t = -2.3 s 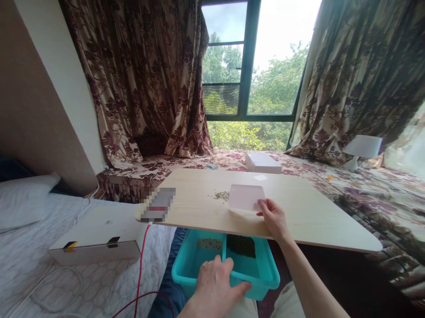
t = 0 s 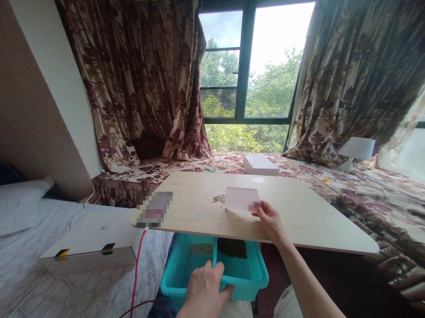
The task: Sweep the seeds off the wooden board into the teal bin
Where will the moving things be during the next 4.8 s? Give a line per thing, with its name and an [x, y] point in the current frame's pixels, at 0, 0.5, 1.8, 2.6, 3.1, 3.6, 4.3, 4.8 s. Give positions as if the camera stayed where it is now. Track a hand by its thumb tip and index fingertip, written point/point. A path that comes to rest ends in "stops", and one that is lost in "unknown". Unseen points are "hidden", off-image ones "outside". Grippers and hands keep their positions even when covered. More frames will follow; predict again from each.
teal two-compartment bin: [215, 265] [207, 266] [203, 266] [211, 266] [225, 271] [222, 271] [214, 269] [214, 269]
translucent white plastic lid: [242, 200] [243, 200] [241, 222] [257, 204] [248, 198] [247, 195] [250, 196] [254, 203]
left hand: [228, 284]/[221, 278] [218, 276]/[211, 274] [213, 273]/[207, 271] [224, 280]/[216, 274] [237, 296]/[227, 285] [233, 292]/[224, 283] [223, 284]/[216, 281] [223, 285]/[215, 280]
right hand: [254, 202]/[252, 203] [254, 203]/[252, 203] [257, 225]/[254, 223] [269, 214]/[268, 212] [258, 203]/[256, 203] [257, 200]/[255, 199] [260, 201]/[258, 200] [265, 208]/[263, 207]

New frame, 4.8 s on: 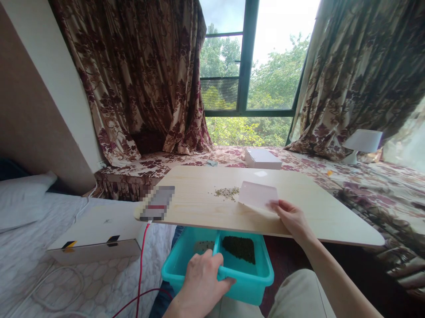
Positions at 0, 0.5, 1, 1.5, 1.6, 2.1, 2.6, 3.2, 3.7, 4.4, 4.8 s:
translucent white plastic lid: [258, 197] [252, 193] [252, 195] [261, 201] [259, 203] [253, 197] [248, 206] [267, 204] [264, 211] [248, 194] [252, 198]
right hand: [270, 202]/[267, 200] [264, 198]/[262, 196] [265, 199]/[263, 198] [275, 207]/[271, 206] [274, 207]/[270, 206] [266, 203]/[262, 202] [261, 210]/[258, 210] [279, 212]/[277, 212] [278, 219]/[275, 217] [261, 200]/[257, 199] [264, 203]/[261, 201]

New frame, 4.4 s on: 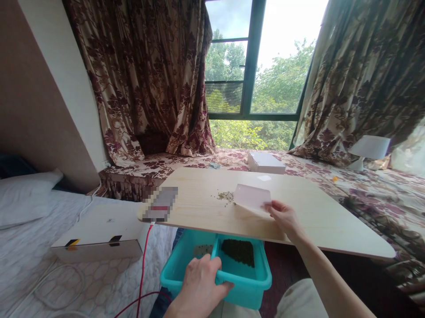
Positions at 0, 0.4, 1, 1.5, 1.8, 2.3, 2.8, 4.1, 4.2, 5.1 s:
teal two-compartment bin: [216, 264] [216, 267] [216, 265] [215, 265] [214, 265] [211, 263] [211, 262] [210, 263] [209, 263] [205, 262]
translucent white plastic lid: [252, 199] [256, 203] [255, 202] [256, 204] [256, 209] [253, 217] [253, 204] [247, 200] [246, 200] [242, 198]
left hand: [226, 282]/[218, 278] [224, 281]/[217, 278] [225, 281]/[216, 279] [224, 280]/[215, 278] [223, 279]/[216, 277] [220, 277]/[213, 275] [221, 279]/[214, 274] [219, 279]/[212, 276] [219, 278]/[212, 276] [215, 274]/[209, 272]
right hand: [265, 205]/[262, 204] [269, 209]/[265, 207] [268, 208]/[265, 207] [270, 210]/[265, 208] [271, 214]/[267, 212] [268, 221]/[263, 219] [266, 209]/[263, 210] [259, 206]/[256, 206] [259, 206]/[255, 205] [255, 202]/[251, 204]

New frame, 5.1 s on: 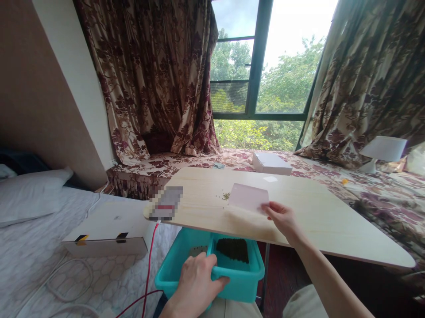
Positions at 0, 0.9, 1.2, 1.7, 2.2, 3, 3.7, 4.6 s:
teal two-compartment bin: [211, 262] [210, 262] [212, 263] [240, 275] stops
translucent white plastic lid: [248, 199] [238, 211] [258, 218] [264, 202] [256, 201] [254, 202] [257, 202] [240, 223]
left hand: [221, 276]/[214, 273] [220, 276]/[213, 272] [224, 276]/[216, 275] [254, 305]/[240, 290] [257, 309]/[243, 293] [257, 311]/[243, 294] [256, 311]/[243, 294] [258, 311]/[244, 290]
right hand: [262, 204]/[258, 205] [252, 211]/[248, 212] [274, 221]/[270, 222] [277, 208]/[272, 208] [269, 209]/[265, 211] [267, 208]/[264, 211] [270, 211]/[266, 212] [257, 226]/[253, 228]

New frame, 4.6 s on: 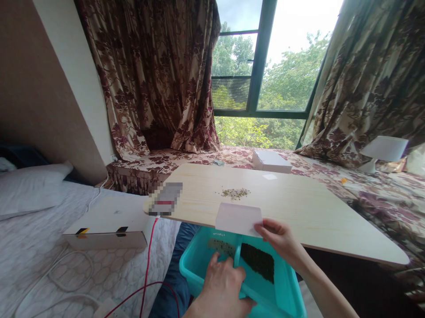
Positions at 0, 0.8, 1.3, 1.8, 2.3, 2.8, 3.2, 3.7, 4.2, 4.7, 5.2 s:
teal two-compartment bin: [238, 269] [239, 269] [239, 270] [238, 269] [237, 268] [237, 269] [227, 266] [217, 262] stops
translucent white plastic lid: [239, 219] [251, 199] [248, 196] [251, 199] [243, 201] [232, 214] [261, 194] [257, 193] [258, 196] [262, 201] [260, 202]
left hand: [255, 303]/[242, 283] [254, 302]/[242, 286] [253, 303]/[241, 286] [251, 296]/[240, 284] [252, 296]/[240, 281] [250, 296]/[241, 281] [239, 288]/[231, 281] [227, 279]/[220, 278] stops
right hand: [256, 222]/[251, 224] [265, 205]/[261, 207] [260, 202]/[256, 204] [263, 206]/[259, 207] [256, 210]/[252, 211] [245, 219]/[241, 221] [270, 204]/[267, 205] [268, 199]/[265, 200] [270, 202]/[267, 203] [275, 205]/[272, 206] [273, 206]/[269, 205]

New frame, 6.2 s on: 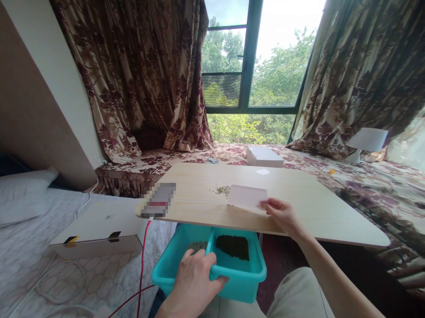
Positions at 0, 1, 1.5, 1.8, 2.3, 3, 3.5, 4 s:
teal two-compartment bin: [210, 259] [208, 258] [207, 258] [208, 258] [223, 264] [234, 264] [234, 264] [229, 263]
left hand: [219, 272]/[213, 274] [218, 271]/[210, 273] [217, 270]/[210, 272] [218, 270]/[211, 272] [237, 288]/[227, 278] [248, 286]/[237, 276] [251, 285]/[238, 271] [244, 282]/[232, 271]

